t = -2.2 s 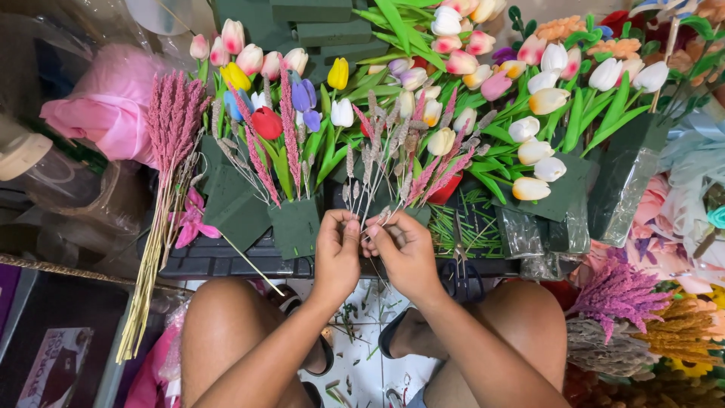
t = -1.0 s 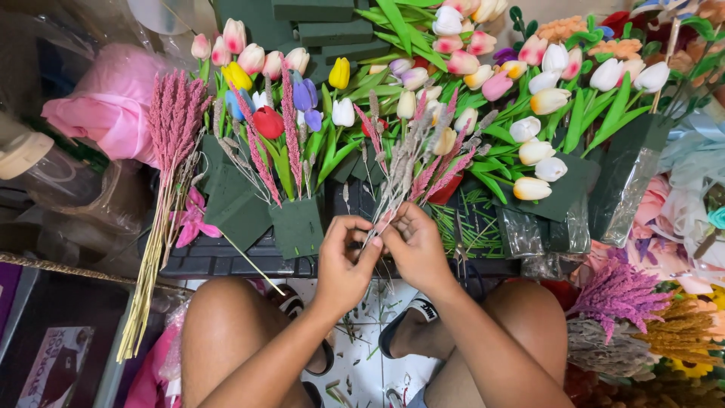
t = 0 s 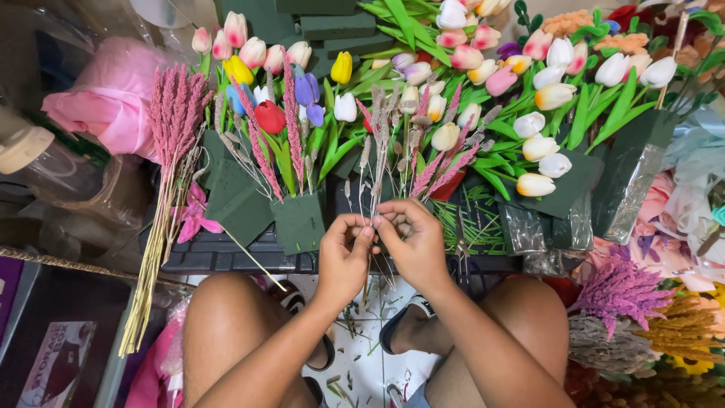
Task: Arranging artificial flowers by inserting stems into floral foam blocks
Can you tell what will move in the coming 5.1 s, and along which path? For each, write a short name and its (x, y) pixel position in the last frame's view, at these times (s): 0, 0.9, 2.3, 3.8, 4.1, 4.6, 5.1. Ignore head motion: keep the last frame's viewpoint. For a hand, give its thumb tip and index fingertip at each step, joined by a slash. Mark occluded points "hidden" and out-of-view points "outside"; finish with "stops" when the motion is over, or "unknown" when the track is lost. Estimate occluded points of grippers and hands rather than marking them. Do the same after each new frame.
small gray dried grass sprig: (379, 164) (390, 166) (393, 165) (388, 322) (462, 192) (510, 283) (509, 209)
branched gray dried grass sprig: (362, 193) (358, 192) (360, 192) (346, 184) (360, 188) (346, 193) (367, 206)
left hand: (368, 227)/(371, 224) (362, 228)/(366, 230) (364, 233)/(374, 233) (355, 216)/(366, 219) (371, 226)/(379, 227) (372, 241)/(377, 246) (393, 259)/(394, 261)
right hand: (378, 218)/(379, 208) (377, 223)/(377, 220) (371, 226)/(372, 225) (360, 251)/(363, 253) (395, 227)/(393, 220) (403, 260)/(399, 262) (418, 254)/(417, 256)

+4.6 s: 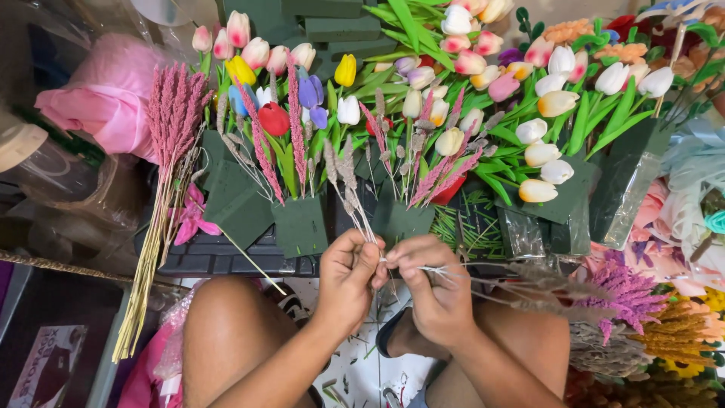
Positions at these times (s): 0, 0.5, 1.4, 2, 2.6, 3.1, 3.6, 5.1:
foam block with red, blue and purple tulips: (291, 179) (291, 179) (291, 179) (291, 179) (291, 179) (291, 179) (293, 177) (334, 228)
small gray dried grass sprig: (515, 289) (515, 216) (435, 174) (384, 182) (398, 187) (400, 190) (430, 175) (414, 159)
branched gray dried grass sprig: (351, 198) (374, 212) (378, 203) stops
left hand: (376, 246)/(380, 251) (397, 265)/(398, 266) (377, 228)/(383, 210) (377, 235)/(380, 231) (390, 243)/(390, 236) (387, 246)/(380, 234) (302, 229)/(273, 212) (327, 271)/(316, 249)
right hand: (408, 266)/(404, 267) (423, 260)/(422, 262) (403, 244)/(393, 234) (390, 244)/(384, 241) (398, 238)/(394, 238) (394, 240)/(389, 236) (414, 224)/(409, 218) (387, 220)/(380, 207)

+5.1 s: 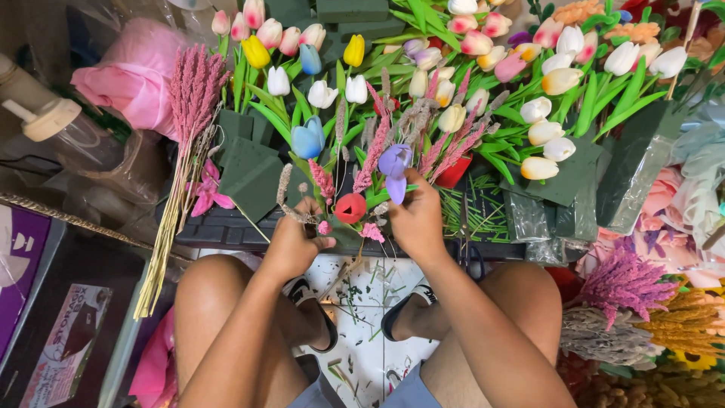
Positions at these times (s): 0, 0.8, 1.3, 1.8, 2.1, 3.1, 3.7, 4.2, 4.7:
foam block with red, blue and purple tulips: (340, 204) (324, 162) (324, 162) (324, 162) (324, 162) (324, 162) (322, 165) (312, 185) (344, 194)
small gray dried grass sprig: (417, 136) (416, 145) (392, 156) (393, 156) (379, 187) (447, 170) (454, 161) (448, 153) (429, 138)
left hand: (332, 245)/(322, 223) (318, 198)/(278, 176) (371, 195)/(376, 198) (366, 198)/(375, 205) (367, 224)/(367, 228) (382, 208)/(383, 213) (325, 205)/(285, 189) (335, 223)/(325, 208) (336, 238)/(329, 222)
right hand: (390, 195)/(383, 182) (406, 188)/(401, 183) (383, 210)/(384, 209) (413, 213)/(411, 218) (380, 229)/(384, 228) (417, 214)/(410, 212) (431, 202)/(426, 197) (416, 197)/(413, 191) (396, 188)/(394, 176)

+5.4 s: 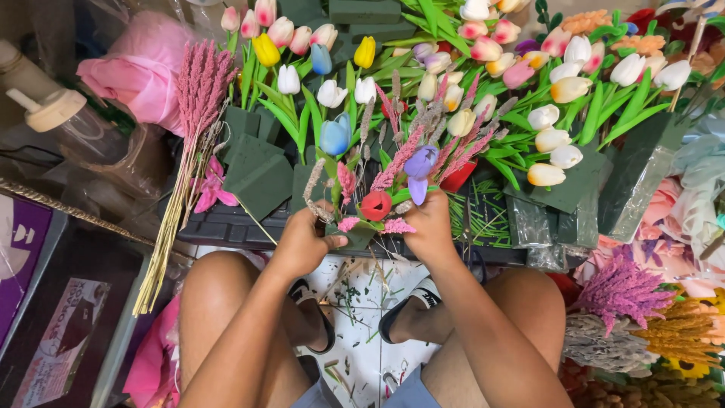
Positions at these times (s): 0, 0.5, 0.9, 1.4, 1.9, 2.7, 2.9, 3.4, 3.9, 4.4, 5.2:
small gray dried grass sprig: (428, 142) (460, 164) (458, 175) (453, 181) (450, 179) (453, 185) (452, 185) (450, 186) (432, 195) (429, 194) (420, 188)
right hand: (393, 188)/(394, 182) (413, 199)/(411, 195) (410, 205)/(410, 203) (408, 210)/(409, 207) (405, 211)/(405, 209) (406, 208)/(406, 206) (405, 210)/(404, 207) (405, 210)/(404, 209) (397, 218)/(392, 220) (393, 218)/(392, 220) (389, 223)/(395, 216)

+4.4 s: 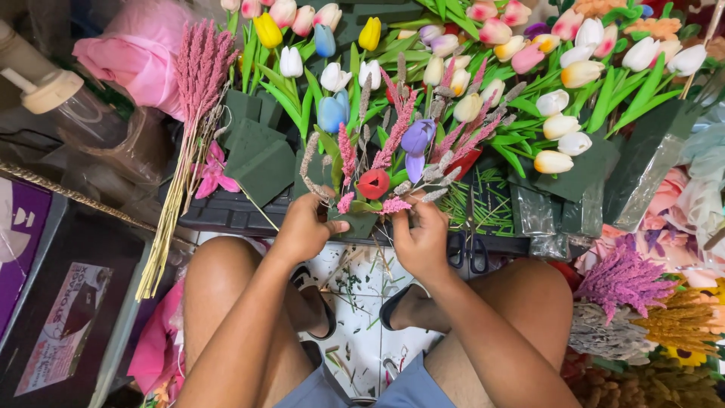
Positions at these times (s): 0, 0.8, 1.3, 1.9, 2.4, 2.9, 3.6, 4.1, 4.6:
foam block with red, blue and purple tulips: (361, 187) (359, 178) (362, 195) (361, 195) (301, 155) (292, 144) (277, 140) stops
small gray dried grass sprig: (434, 181) (425, 176) (423, 197) (420, 192) (352, 129) (320, 110) (279, 98) stops
branched gray dried grass sprig: hidden hidden hidden hidden (369, 194) (362, 175) (456, 158) (473, 152) (500, 156)
left hand: (344, 224)/(335, 198) (348, 223)/(341, 202) (346, 229)/(338, 209) (345, 228)/(338, 207) (310, 198)/(298, 179) (304, 190)/(292, 173) (336, 178)/(327, 164) (387, 166)/(397, 157) (368, 178)/(363, 166)
right hand: (397, 205)/(396, 208) (393, 211)/(399, 203) (391, 220)/(391, 216) (391, 219)/(385, 212) (375, 221)/(378, 220) (368, 216)/(370, 215) (428, 208)/(427, 201) (444, 203)/(444, 199) (468, 199)/(471, 194)

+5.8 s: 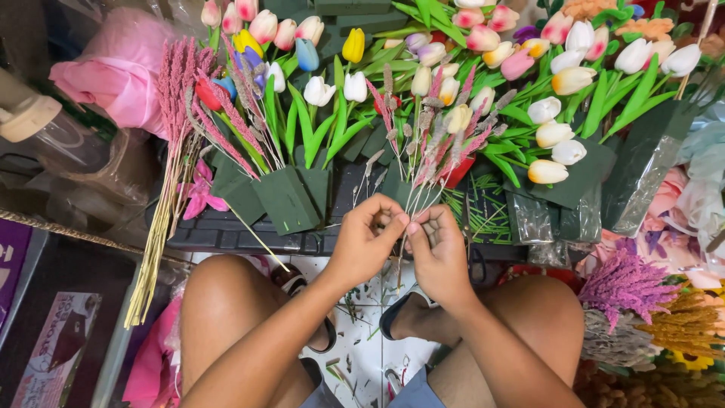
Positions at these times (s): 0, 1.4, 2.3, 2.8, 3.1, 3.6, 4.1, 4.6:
foam block with cream tulips and pink spikes: (419, 162) (418, 164) (410, 180) (389, 165) (389, 166) (401, 166) stops
branched gray dried grass sprig: (434, 170) (509, 180) (536, 190) (521, 184) (513, 175) (501, 171) (497, 170) (477, 165)
left hand: (403, 218)/(404, 219) (401, 209)/(386, 179) (382, 219)/(377, 196) (374, 216)/(373, 190) (374, 217)/(374, 190) (374, 214)/(372, 191) (378, 217)/(365, 187) (423, 244)/(427, 240)
right hand: (413, 225)/(414, 222) (471, 211)/(474, 214) (485, 221)/(490, 224) (484, 215)/(487, 215) (476, 214)/(480, 214) (470, 213)/(473, 213) (465, 212)/(469, 212) (455, 209)/(457, 206)

